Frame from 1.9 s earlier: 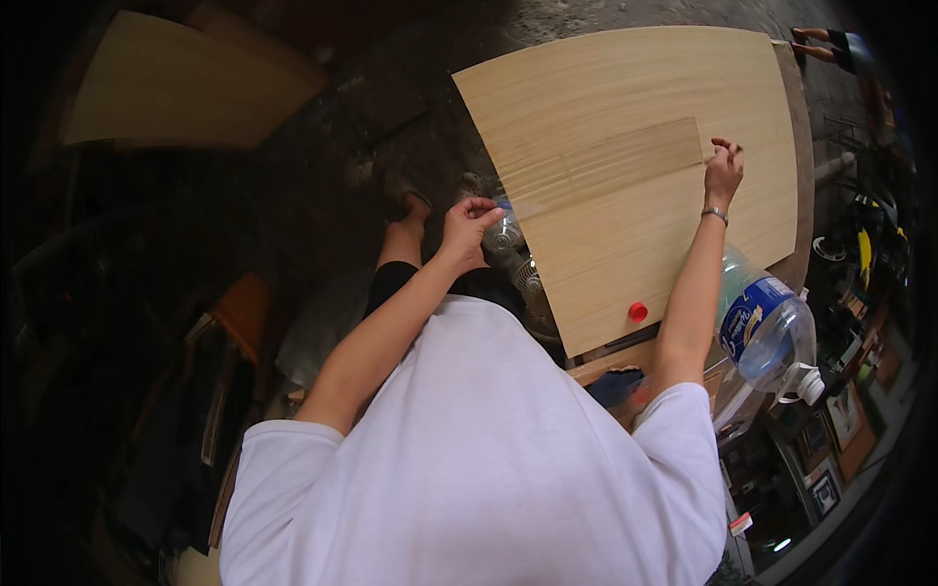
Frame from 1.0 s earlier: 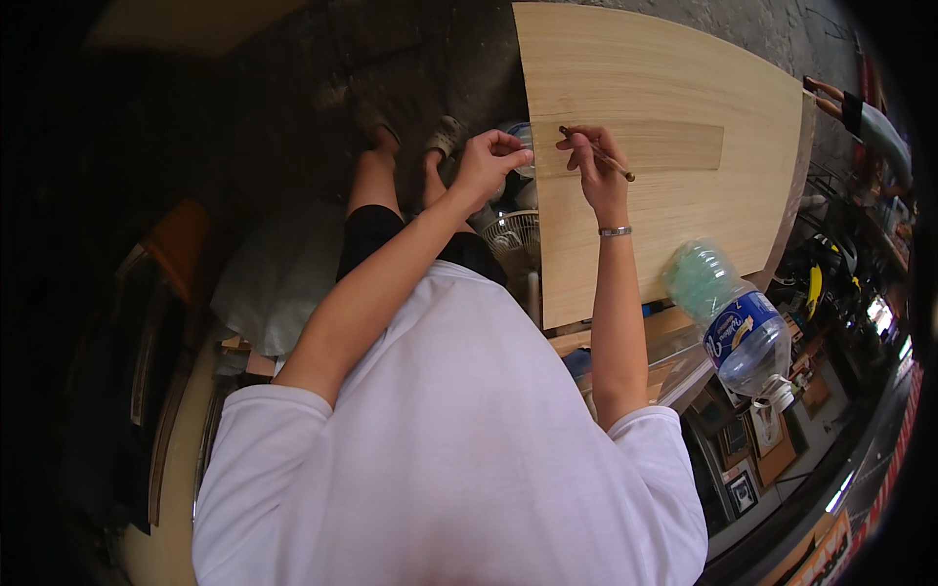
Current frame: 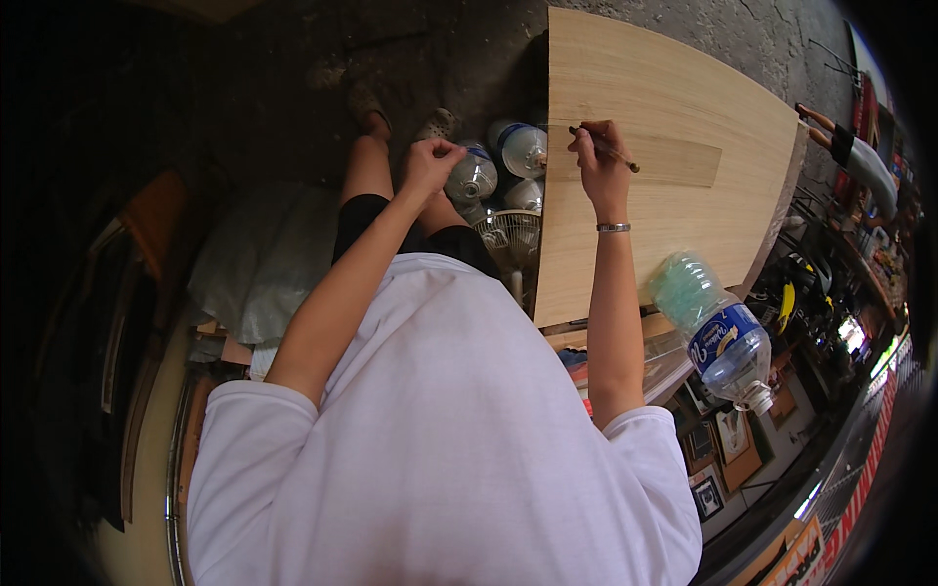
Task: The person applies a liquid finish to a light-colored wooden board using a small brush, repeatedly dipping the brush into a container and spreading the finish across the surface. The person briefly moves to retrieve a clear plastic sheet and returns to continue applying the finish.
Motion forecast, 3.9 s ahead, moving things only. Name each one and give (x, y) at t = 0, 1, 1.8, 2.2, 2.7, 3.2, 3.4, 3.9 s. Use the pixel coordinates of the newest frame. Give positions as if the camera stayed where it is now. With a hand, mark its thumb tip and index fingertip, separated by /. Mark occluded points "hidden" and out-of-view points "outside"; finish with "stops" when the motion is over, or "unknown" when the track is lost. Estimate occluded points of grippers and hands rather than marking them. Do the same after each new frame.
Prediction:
pen-shaped brass glass cutter: (604, 149) (585, 140) (610, 169) (612, 166) (613, 166) (611, 164) (599, 152) (585, 139)
left hand: (466, 151)/(458, 155) (545, 153)/(541, 147) (519, 154)/(516, 147) (523, 155)/(519, 148) (517, 154)/(513, 148) (534, 153)/(527, 145) (539, 153)/(529, 148) (546, 159)/(536, 150)
right hand: (580, 130)/(583, 129) (561, 130)/(569, 131) (593, 148)/(589, 148) (595, 145)/(592, 145) (599, 144)/(595, 143) (592, 142)/(591, 140) (577, 134)/(578, 135) (563, 131)/(573, 134)

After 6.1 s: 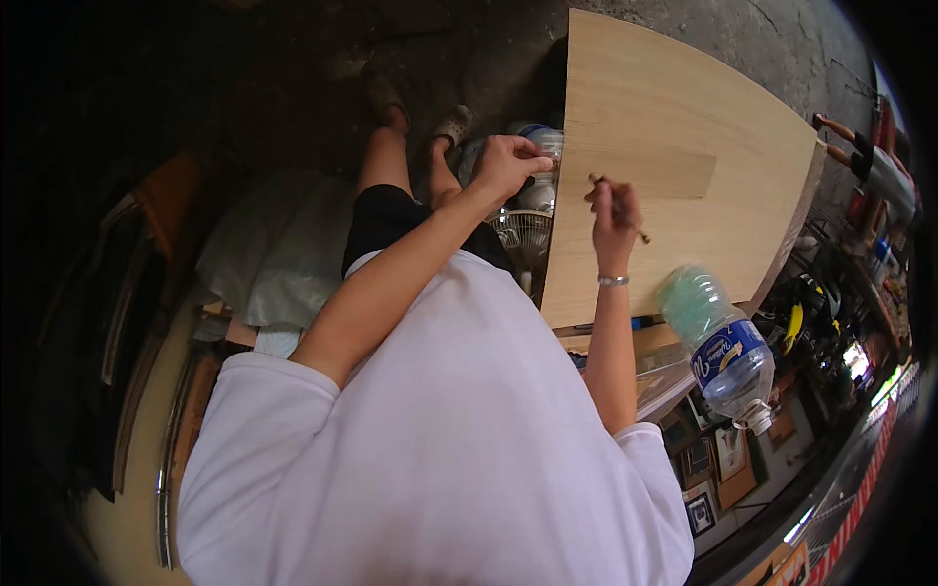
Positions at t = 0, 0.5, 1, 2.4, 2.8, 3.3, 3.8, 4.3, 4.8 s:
pen-shaped brass glass cutter: (620, 208) (620, 167) (595, 151) (711, 203) (708, 201) (619, 161) (595, 142) (643, 205) (635, 177)
long ribbed clear glass strip: (633, 168) (623, 163) (627, 163) (618, 168) (618, 163) (619, 162) (631, 163) (613, 170) (596, 163)
left hand: (549, 164)/(542, 157) (533, 161)/(526, 153) (549, 161)/(538, 153) (549, 166)/(541, 158) (550, 158)/(539, 150) (551, 158)/(542, 147) (550, 158)/(544, 149) (542, 164)/(535, 154) (522, 168)/(519, 159)
right hand: (601, 183)/(599, 181) (603, 145)/(600, 145) (574, 136)/(582, 138) (714, 185)/(710, 189) (711, 182)/(707, 186) (603, 146)/(604, 147) (574, 134)/(584, 135) (623, 181)/(620, 179) (625, 156)/(620, 153)

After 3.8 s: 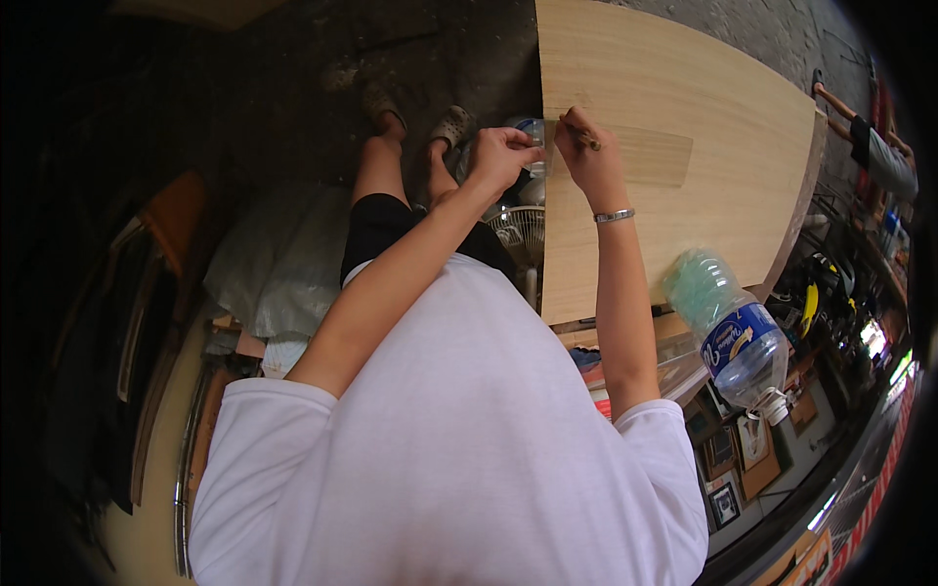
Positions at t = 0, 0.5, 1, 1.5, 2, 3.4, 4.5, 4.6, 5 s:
pen-shaped brass glass cutter: (582, 133) (638, 194) (627, 166) (626, 166) (592, 153) (683, 187) (611, 158) (600, 148) (585, 139)
long ribbed clear glass strip: (623, 152) (604, 160) (586, 154) (586, 154) (596, 155) stops
left hand: (540, 154)/(533, 146) (531, 160)/(524, 151) (510, 167)/(508, 157) (514, 163)/(509, 154) (535, 163)/(523, 153) (537, 161)/(530, 153) stops
right hand: (559, 127)/(569, 127) (615, 171)/(611, 169) (615, 145)/(611, 142) (612, 144)/(609, 141) (571, 136)/(573, 136) (685, 165)/(680, 168) (591, 143)/(593, 144) (576, 136)/(580, 138) (562, 132)/(571, 131)

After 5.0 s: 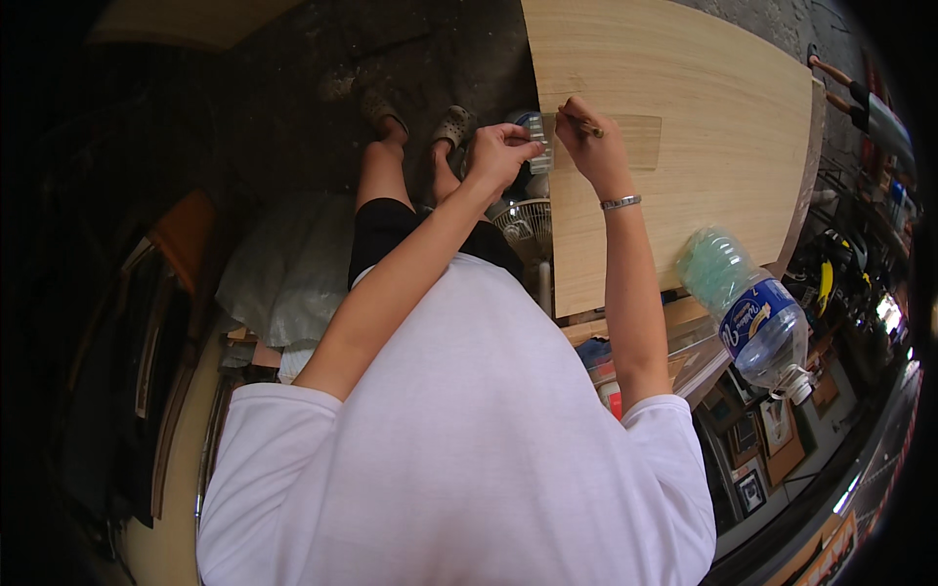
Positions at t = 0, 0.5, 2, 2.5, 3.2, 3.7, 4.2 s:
pen-shaped brass glass cutter: (583, 123) (623, 184) (647, 265) (717, 378) (682, 352) (669, 209) (613, 164)
long ribbed clear glass strip: (598, 142) (589, 145) (617, 160) (617, 160) (561, 129) (572, 142) (582, 141)
small ribbed clear glass piece: hidden hidden (626, 214) (755, 355) hidden hidden hidden
left hand: (543, 148)/(537, 140) (533, 151)/(528, 143) (633, 222)/(632, 201) (625, 214)/(612, 196) (508, 147)/(493, 137) (530, 156)/(518, 148) (536, 150)/(529, 143)
right hand: (559, 118)/(568, 116) (601, 163)/(600, 161) (617, 243)/(621, 241) (739, 361)/(734, 360) (702, 339)/(704, 321) (689, 207)/(662, 173) (589, 141)/(591, 136)

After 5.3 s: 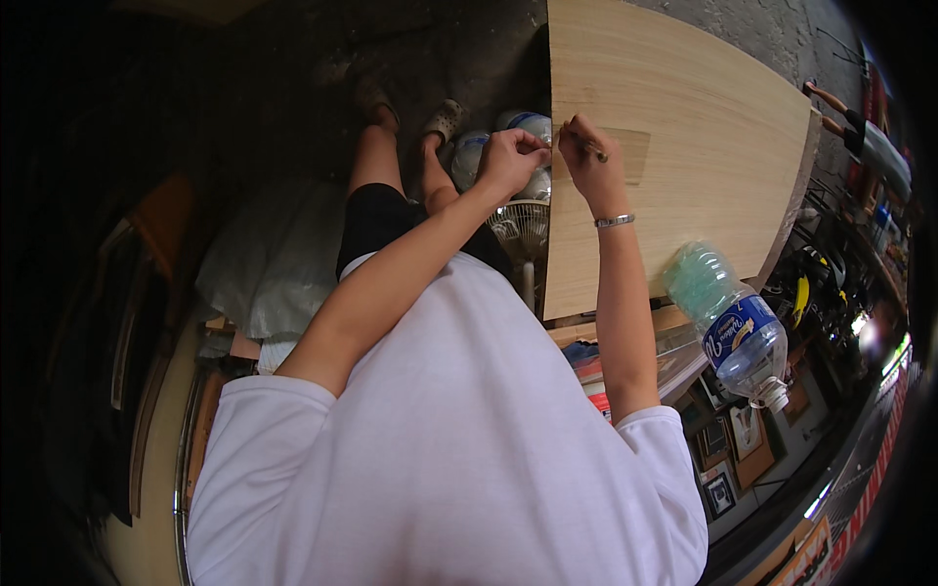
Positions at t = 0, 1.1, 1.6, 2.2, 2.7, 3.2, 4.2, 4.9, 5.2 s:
pen-shaped brass glass cutter: (589, 146) (602, 164) (590, 156) (616, 208) (619, 173) (601, 159) (602, 177) (602, 177) (596, 166)
long ribbed clear glass strip: (616, 152) (586, 162) (607, 163) (586, 165) (574, 164) (571, 162) (559, 164) stops
left hand: (547, 154)/(541, 149) (536, 163)/(529, 158) (546, 162)/(536, 158) (540, 168)/(533, 161) (527, 173)/(523, 165) (544, 169)/(535, 162) (524, 176)/(519, 171) (530, 176)/(523, 169) (539, 173)/(530, 168)
right hand: (563, 139)/(572, 137) (581, 145)/(582, 143) (566, 140)/(574, 142) (589, 185)/(590, 185) (604, 152)/(601, 149) (577, 143)/(582, 144) (589, 156)/(584, 153) (588, 156)/(584, 152) (578, 149)/(578, 148)

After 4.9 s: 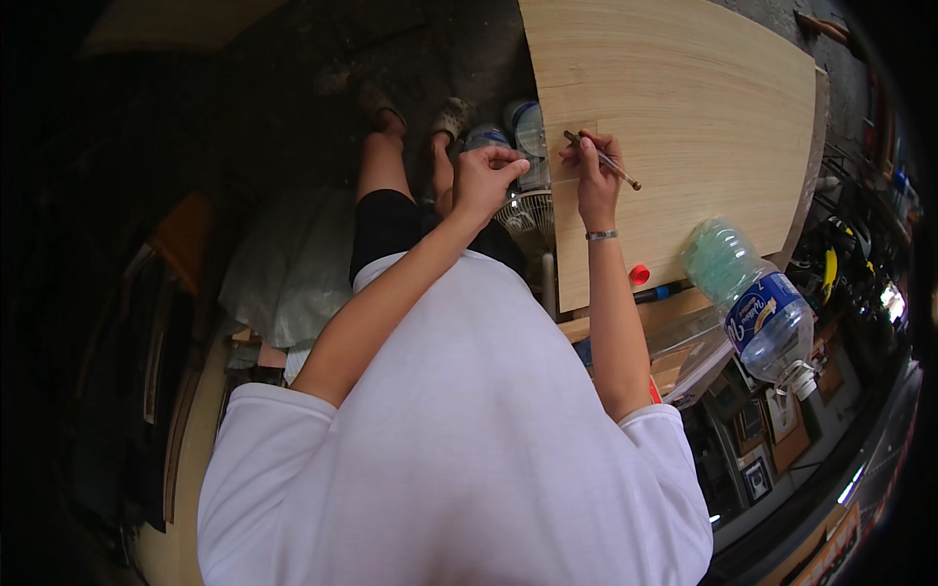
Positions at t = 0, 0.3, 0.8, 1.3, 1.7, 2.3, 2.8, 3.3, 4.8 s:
pen-shaped brass glass cutter: (602, 160) (595, 148) (584, 141) (609, 179) (596, 162) (591, 162) (615, 228) (706, 366) (586, 207)
long ribbed clear glass strip: (558, 152) (562, 149) (557, 152) (556, 156) (549, 159) (560, 155) (573, 168) (590, 185) (555, 191)
small ribbed clear glass piece: hidden hidden hidden hidden hidden (501, 161) (593, 169) (739, 339) hidden
left hand: (529, 166)/(522, 160) (539, 162)/(531, 158) (542, 161)/(537, 158) (535, 167)/(531, 163) (526, 171)/(523, 168) (500, 169)/(495, 166) (586, 184)/(585, 173) (625, 170)/(616, 154) (522, 154)/(519, 148)
right hand: (585, 139)/(581, 135) (574, 133)/(575, 132) (563, 136)/(572, 136) (584, 161)/(582, 162) (579, 143)/(575, 138) (579, 141)/(571, 138) (589, 205)/(590, 203) (725, 343)/(723, 339) (567, 189)/(558, 192)

